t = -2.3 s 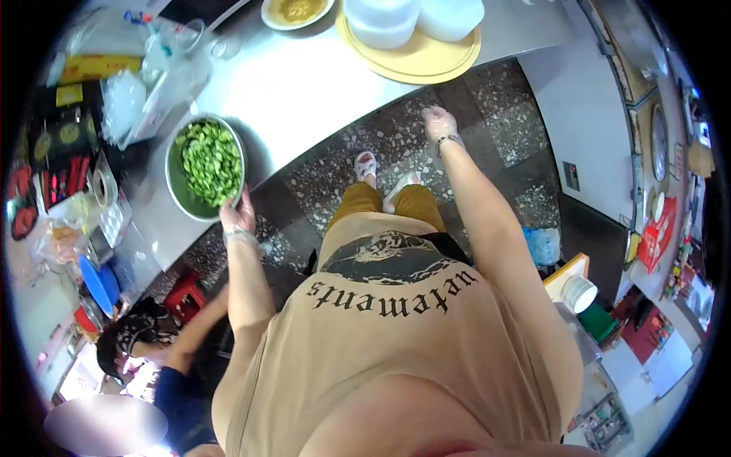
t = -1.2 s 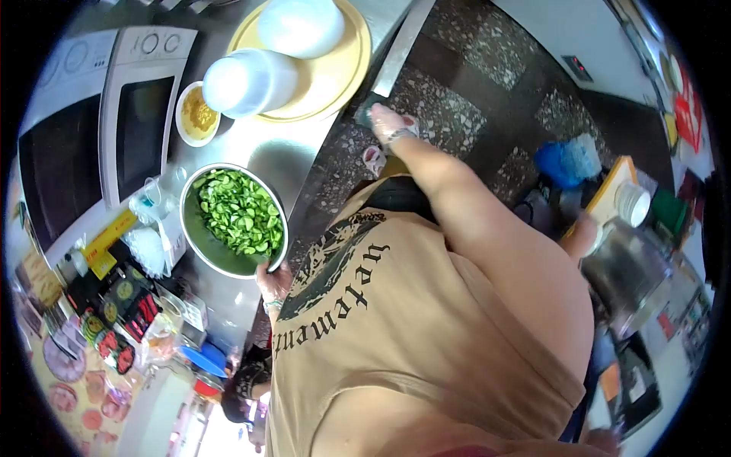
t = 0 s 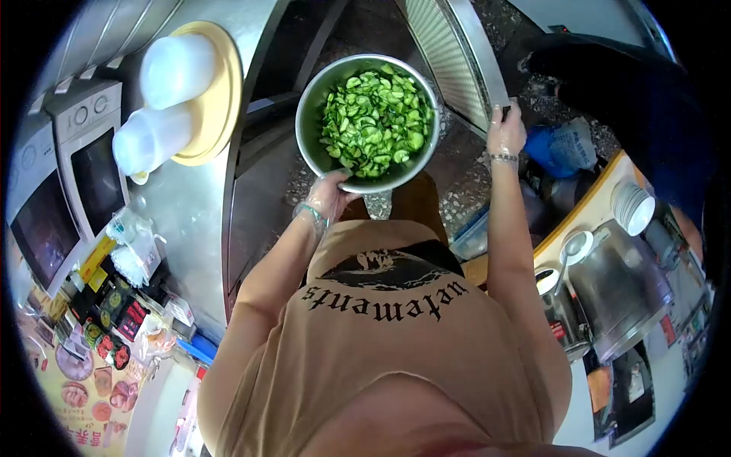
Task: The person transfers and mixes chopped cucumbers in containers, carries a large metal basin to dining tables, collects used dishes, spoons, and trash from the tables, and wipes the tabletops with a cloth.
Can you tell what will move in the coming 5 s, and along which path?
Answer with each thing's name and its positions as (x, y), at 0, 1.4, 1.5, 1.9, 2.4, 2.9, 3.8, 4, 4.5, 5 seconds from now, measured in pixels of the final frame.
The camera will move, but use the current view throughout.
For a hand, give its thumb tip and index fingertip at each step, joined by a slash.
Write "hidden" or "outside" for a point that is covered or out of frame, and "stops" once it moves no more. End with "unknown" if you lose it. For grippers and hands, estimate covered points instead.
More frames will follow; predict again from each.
metal bowl of sliced cucumbers: (367, 123) (294, 38) hidden hidden hidden hidden hidden hidden hidden hidden
stainless steel refrigerator door: (455, 63) (445, 21) (425, 12) (426, 139) (365, 158) hidden hidden hidden hidden hidden
left hand: (343, 171)/(347, 164) (354, 87)/(348, 82) (357, 119)/(350, 106) (337, 166)/(337, 150) (316, 180)/(304, 170) (244, 252)/(246, 245) (146, 304)/(150, 309) (140, 298)/(145, 298) (140, 306)/(145, 305) (84, 372)/(79, 373)
right hand: (498, 106)/(510, 101) (510, 90)/(524, 82) (488, 103)/(503, 96) (395, 166)/(400, 177) (347, 174)/(352, 180) (266, 265)/(267, 268) (134, 318)/(133, 320) (126, 324)/(127, 327) (125, 327)/(127, 328) (61, 288)/(55, 297)

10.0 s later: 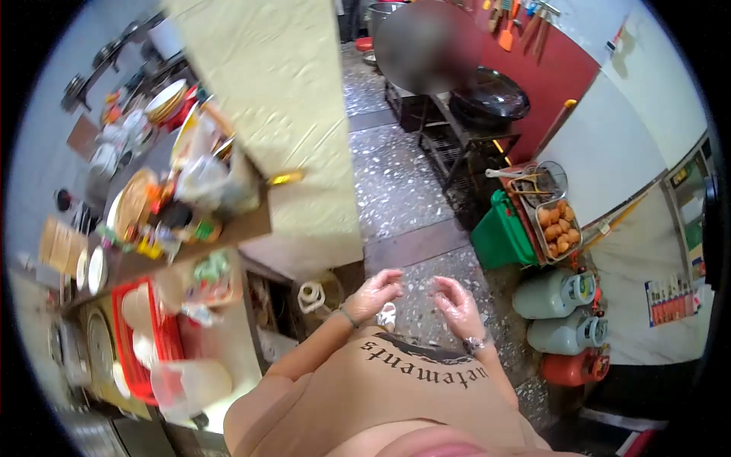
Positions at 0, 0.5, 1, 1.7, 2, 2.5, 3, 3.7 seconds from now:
left hand: (399, 290)/(404, 276) (396, 130)/(386, 122) (328, 55)/(323, 59) (310, 10)/(308, 12) (302, 4)/(302, 6) outside outside outside
right hand: (437, 301)/(436, 282) (433, 103)/(429, 102) (350, 41)/(345, 43) (326, 11)/(325, 13) (319, 3)/(318, 4) outside outside outside

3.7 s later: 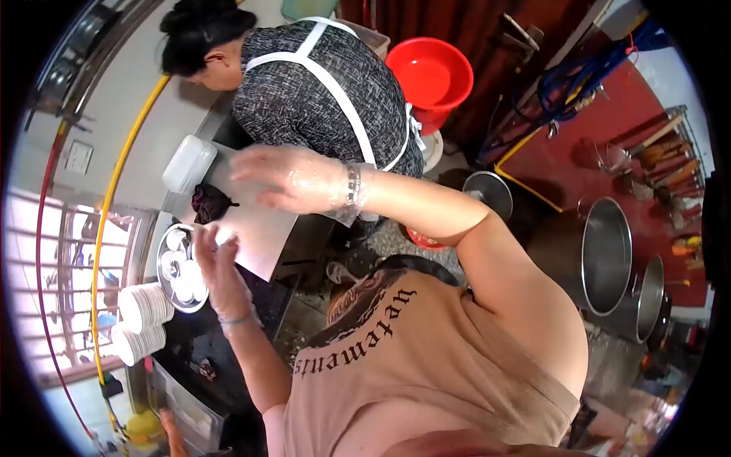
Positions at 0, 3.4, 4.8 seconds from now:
large stainless steel basin: hidden (120, 320) (232, 288)
left hand: (223, 242)/(201, 225) outside (244, 340)/(240, 352)
right hand: (264, 192)/(242, 170) (98, 188)/(90, 173) (243, 228)/(239, 215)

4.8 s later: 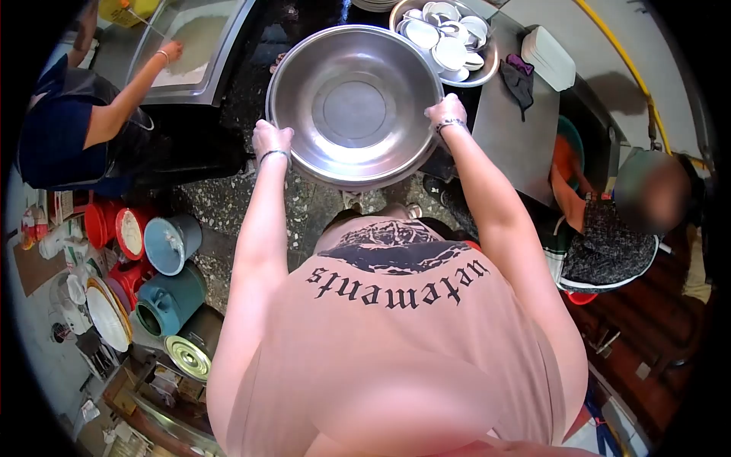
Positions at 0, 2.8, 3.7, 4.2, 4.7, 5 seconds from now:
large stainless steel basin: (354, 105) hidden (451, 58) (506, 136) (545, 123) (567, 130)

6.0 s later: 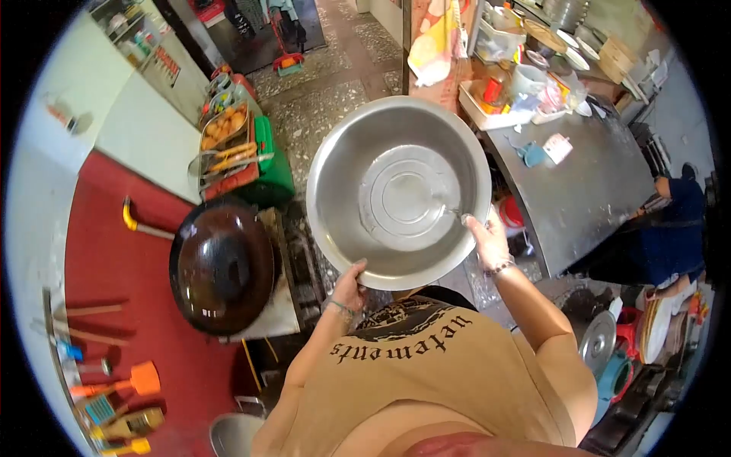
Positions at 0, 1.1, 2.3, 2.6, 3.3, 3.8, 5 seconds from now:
large stainless steel basin: (399, 192) (356, 65) (337, 58) (343, 52) (349, 13) (330, 0) (272, 3)
yellow and black cloth: hidden (474, 17) hidden hidden (401, 22) (382, 6) outside
left hand: (361, 262)/(364, 264) (294, 65)/(302, 73) (309, 54)/(309, 59) (317, 49)/(316, 53) (330, 19)/(331, 22) outside/(310, 1) (258, 8)/(259, 12)
right hand: (465, 218)/(465, 203) (412, 63)/(412, 66) (541, 195)/(546, 192) (483, 112)/(478, 114) (402, 11)/(403, 10) outside/(372, 4) outside

